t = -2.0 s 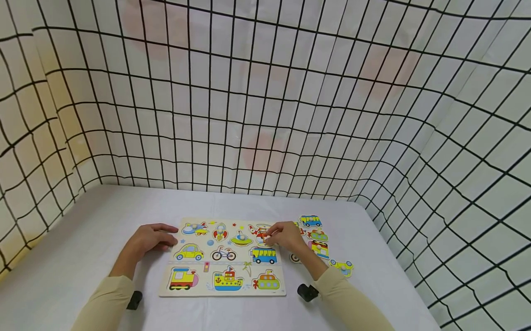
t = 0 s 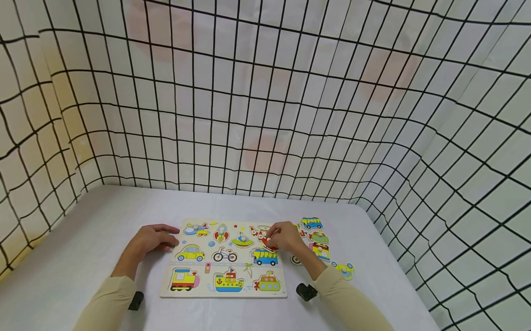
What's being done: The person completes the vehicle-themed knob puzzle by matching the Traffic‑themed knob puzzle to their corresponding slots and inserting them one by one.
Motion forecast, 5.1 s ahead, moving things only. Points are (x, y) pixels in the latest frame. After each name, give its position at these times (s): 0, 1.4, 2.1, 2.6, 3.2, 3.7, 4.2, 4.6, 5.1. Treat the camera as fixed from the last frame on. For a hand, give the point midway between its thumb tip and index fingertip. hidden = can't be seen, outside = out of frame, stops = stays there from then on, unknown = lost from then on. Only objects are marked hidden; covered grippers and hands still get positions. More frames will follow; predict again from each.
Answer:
right hand: (271, 239) (265, 230) (264, 230) (265, 230) (265, 230) (281, 225) (306, 224) (329, 236) (343, 255)

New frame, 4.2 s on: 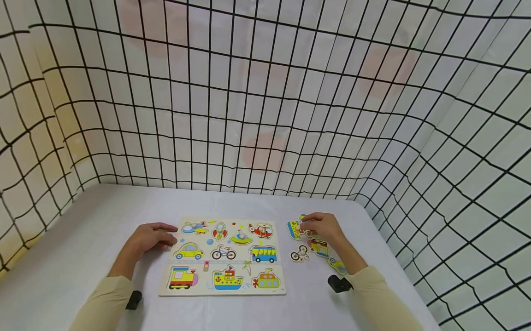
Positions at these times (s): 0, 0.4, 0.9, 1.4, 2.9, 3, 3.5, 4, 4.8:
yellow car puzzle piece: (337, 264) (337, 264) (337, 264) (341, 267) (336, 257) (336, 257) (334, 262) (302, 250) (238, 245)
right hand: (305, 222) (328, 233) (342, 251) (342, 263) (342, 258) (341, 258) (337, 260) (304, 246) (240, 244)

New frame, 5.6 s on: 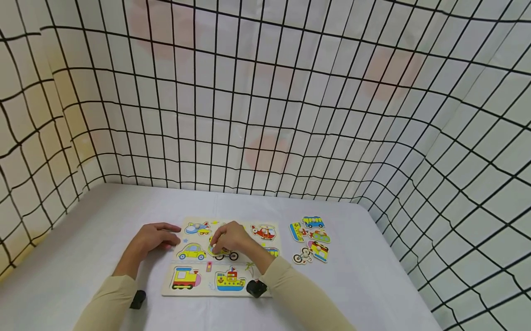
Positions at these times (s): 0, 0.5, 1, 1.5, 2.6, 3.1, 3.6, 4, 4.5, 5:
yellow car puzzle piece: (216, 250) (215, 250) (215, 251) (212, 252) (205, 251) (193, 252) stops
right hand: (217, 247) (217, 246) (216, 248) (216, 246) (209, 248) (198, 248) (196, 251) (197, 249) (223, 238) (260, 229)

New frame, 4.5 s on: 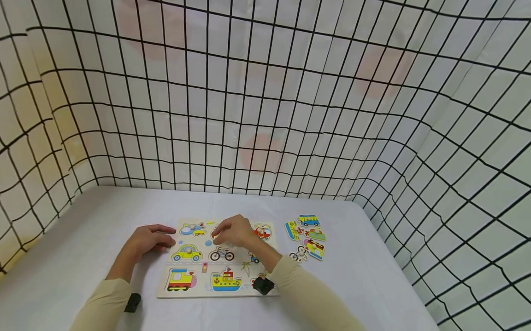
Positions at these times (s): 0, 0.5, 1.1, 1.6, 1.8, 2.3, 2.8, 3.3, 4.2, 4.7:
bicycle puzzle piece: (298, 254) (298, 254) (298, 254) (298, 254) (298, 254) (299, 256) (297, 256) (281, 250) (235, 247) (235, 247)
right hand: (219, 239) (255, 229) (289, 232) (303, 245) (304, 248) (303, 253) (302, 252) (286, 248) (241, 246) (240, 245)

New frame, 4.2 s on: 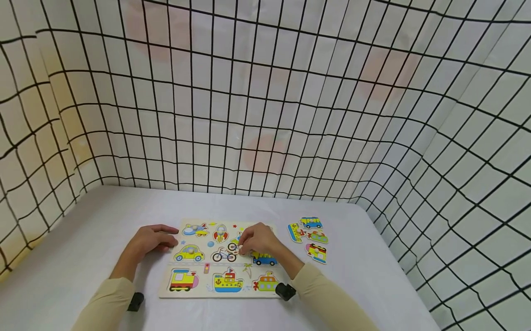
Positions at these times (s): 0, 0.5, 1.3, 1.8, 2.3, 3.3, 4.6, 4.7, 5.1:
bicycle puzzle piece: (237, 248) (237, 248) (236, 256) (235, 256) (232, 256) (224, 255) stops
right hand: (243, 248) (242, 246) (242, 253) (242, 253) (241, 253) (224, 254) (243, 243) (250, 241) (283, 232)

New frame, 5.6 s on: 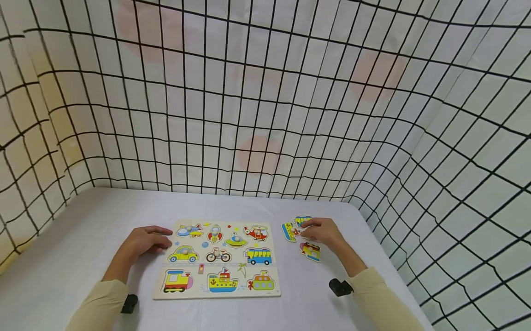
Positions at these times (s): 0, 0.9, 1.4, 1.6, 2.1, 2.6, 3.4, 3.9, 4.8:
blue and yellow bus puzzle piece: (302, 221) (302, 221) (303, 222) (303, 222) (302, 222) (302, 222) (292, 220) (268, 239) (264, 242)
right hand: (304, 229) (312, 219) (310, 219) (309, 219) (309, 219) (309, 219) (298, 217) (276, 235) (270, 240)

